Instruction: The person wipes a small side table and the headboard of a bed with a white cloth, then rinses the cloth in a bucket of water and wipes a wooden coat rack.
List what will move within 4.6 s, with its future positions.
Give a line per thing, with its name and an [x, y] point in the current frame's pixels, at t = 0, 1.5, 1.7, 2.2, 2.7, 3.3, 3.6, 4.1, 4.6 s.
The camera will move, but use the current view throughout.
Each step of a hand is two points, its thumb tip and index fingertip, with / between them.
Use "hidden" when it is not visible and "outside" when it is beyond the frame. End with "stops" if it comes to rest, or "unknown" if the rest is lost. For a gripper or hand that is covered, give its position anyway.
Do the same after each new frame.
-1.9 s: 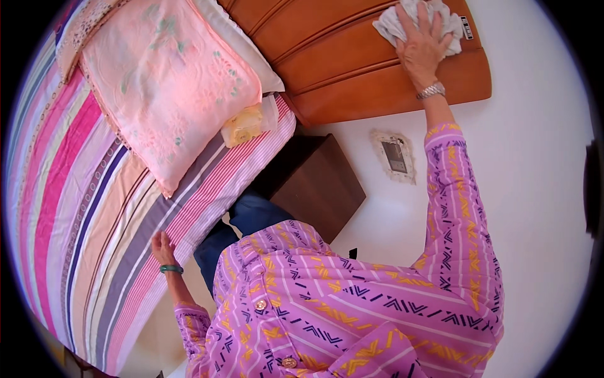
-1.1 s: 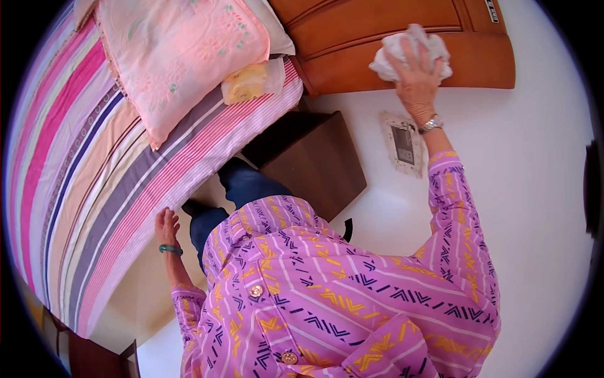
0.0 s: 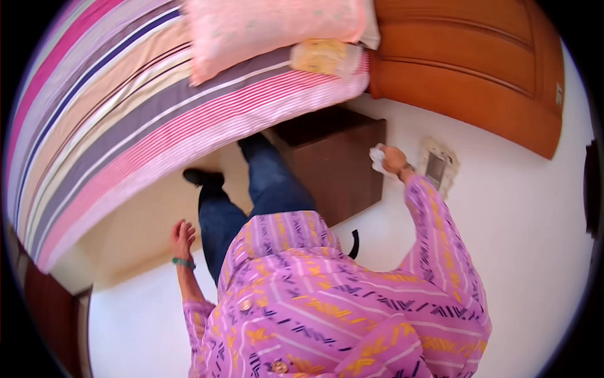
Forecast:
white cleaning cloth: [379, 159] [106, 250] [109, 251] [118, 209] [121, 256] [121, 236] [145, 267] [176, 321] [200, 333]
left hand: [183, 221]/[183, 218] [218, 234]/[219, 230] [233, 215]/[235, 210] [212, 269]/[212, 267] [231, 194]/[233, 192] [201, 270]/[202, 262] [169, 264]/[167, 270] [181, 316]/[181, 315] [208, 325]/[210, 325]
right hand: [379, 157]/[379, 151] [82, 244]/[90, 258] [85, 244]/[92, 260] [95, 203]/[103, 224] [110, 254]/[114, 263] [105, 242]/[115, 253] [130, 274]/[141, 276] [166, 328]/[169, 317] [191, 340]/[191, 332]

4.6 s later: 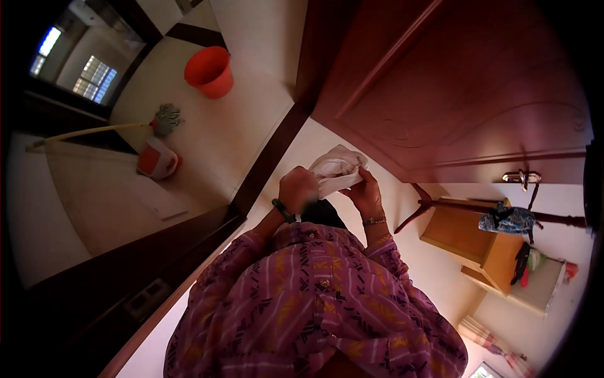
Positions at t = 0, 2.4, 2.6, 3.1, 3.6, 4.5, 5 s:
white cleaning cloth: [336, 168] [260, 67] [266, 81] [261, 89] [258, 89] [256, 89] [263, 89]
left hand: [314, 187]/[312, 184] [255, 71]/[259, 71] [253, 79]/[262, 85] [252, 75]/[257, 81] [251, 82]/[257, 82] [245, 82]/[256, 87] [253, 79]/[257, 86]
right hand: [361, 166]/[348, 161] [264, 69]/[264, 63] [264, 84]/[265, 82] [269, 86]/[274, 90] [262, 90]/[266, 89] [258, 88]/[256, 87] [269, 91]/[269, 92]

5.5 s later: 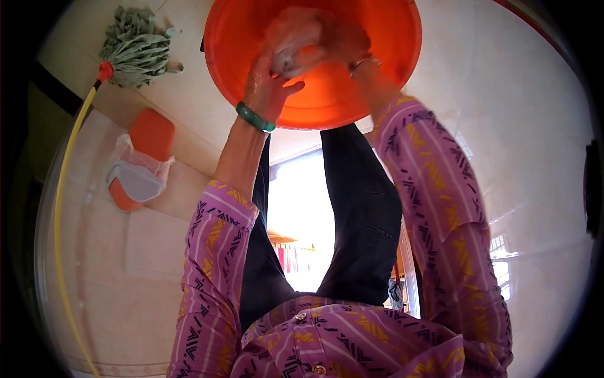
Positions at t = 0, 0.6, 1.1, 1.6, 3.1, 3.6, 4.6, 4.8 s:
white cleaning cloth: [294, 42] [314, 74] [302, 69] [318, 77] [304, 59] [319, 79] [308, 85] [318, 79]
left hand: [279, 44]/[291, 43] [296, 72]/[300, 62] [274, 58]/[286, 57] [303, 65]/[313, 59] [301, 67]/[319, 47] [310, 76]/[340, 74] [279, 88]/[315, 74] [332, 91]/[334, 84]
right hand: [315, 36]/[322, 25] [344, 68]/[338, 60] [315, 62]/[316, 50] [339, 60]/[332, 53] [344, 65]/[331, 76] [322, 28]/[291, 31] [326, 22]/[300, 48] [295, 21]/[298, 47]

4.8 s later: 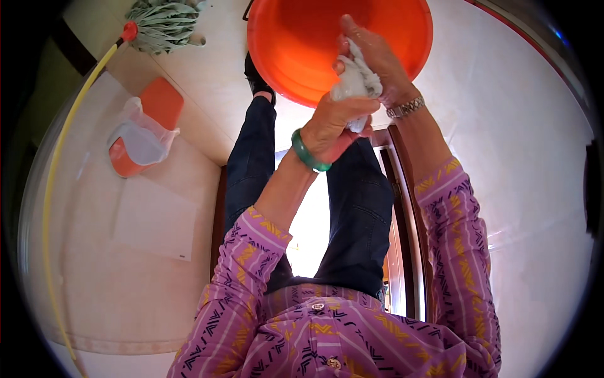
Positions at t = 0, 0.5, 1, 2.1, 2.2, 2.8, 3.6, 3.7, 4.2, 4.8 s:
white cleaning cloth: [357, 83] [342, 70] [360, 108] [355, 144] [356, 161] [373, 277] [342, 279] [338, 283] [366, 315] [373, 310]
left hand: [369, 98]/[370, 91] [364, 85]/[347, 81] [347, 93]/[386, 112] [363, 166]/[333, 137] [353, 177]/[331, 148] [357, 285]/[366, 272] [343, 281]/[342, 277] [340, 286]/[340, 282] [380, 314]/[376, 311] [377, 310]/[377, 309]
right hand: [345, 21]/[341, 46] [346, 21]/[337, 31] [371, 42]/[359, 64] [373, 122]/[366, 112] [380, 151]/[369, 132] [376, 280]/[394, 264] [340, 281]/[339, 277] [334, 283]/[334, 281] [362, 317]/[361, 315] [369, 303]/[369, 300]

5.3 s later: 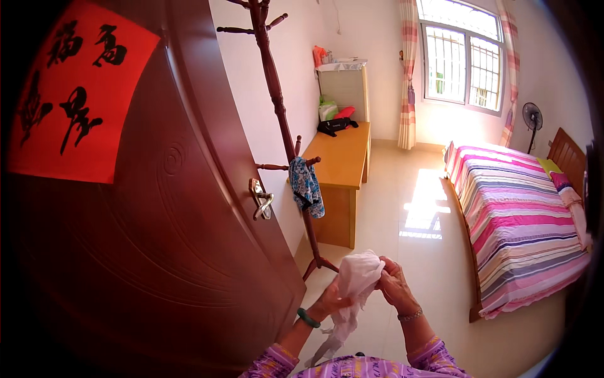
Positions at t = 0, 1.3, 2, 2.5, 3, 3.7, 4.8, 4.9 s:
white cleaning cloth: [356, 283] [357, 119] [346, 118] [307, 42] [250, 14] [254, 14] [269, 25] [272, 23]
left hand: [358, 298]/[358, 281] [359, 124]/[341, 108] [338, 103]/[342, 106] [274, 79]/[257, 81] [272, 82]/[267, 87] stops
right hand: [374, 266]/[367, 266] [355, 92]/[349, 99] [358, 118]/[340, 121] [311, 33]/[308, 30] [248, 6]/outside [252, 1]/outside [262, 25]/[256, 18] [269, 22]/[262, 15]

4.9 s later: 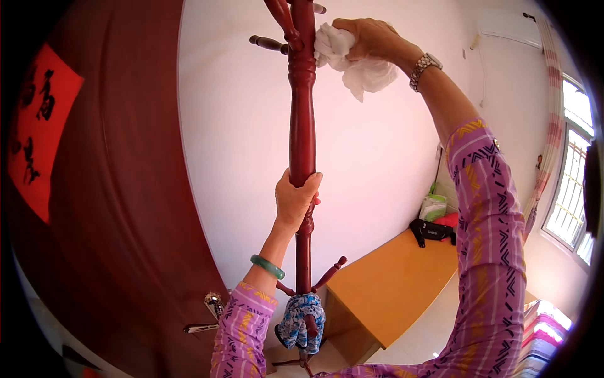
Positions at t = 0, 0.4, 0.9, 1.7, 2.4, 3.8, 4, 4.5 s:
white cleaning cloth: [354, 59] [358, 1] outside [329, 17] outside [360, 85] [351, 92] [263, 52]
right hand: [346, 56]/[337, 39] [356, 8]/outside [317, 3]/[319, 1] outside outside [367, 87]/[358, 74] [360, 85]/[352, 80] [271, 32]/[254, 37]

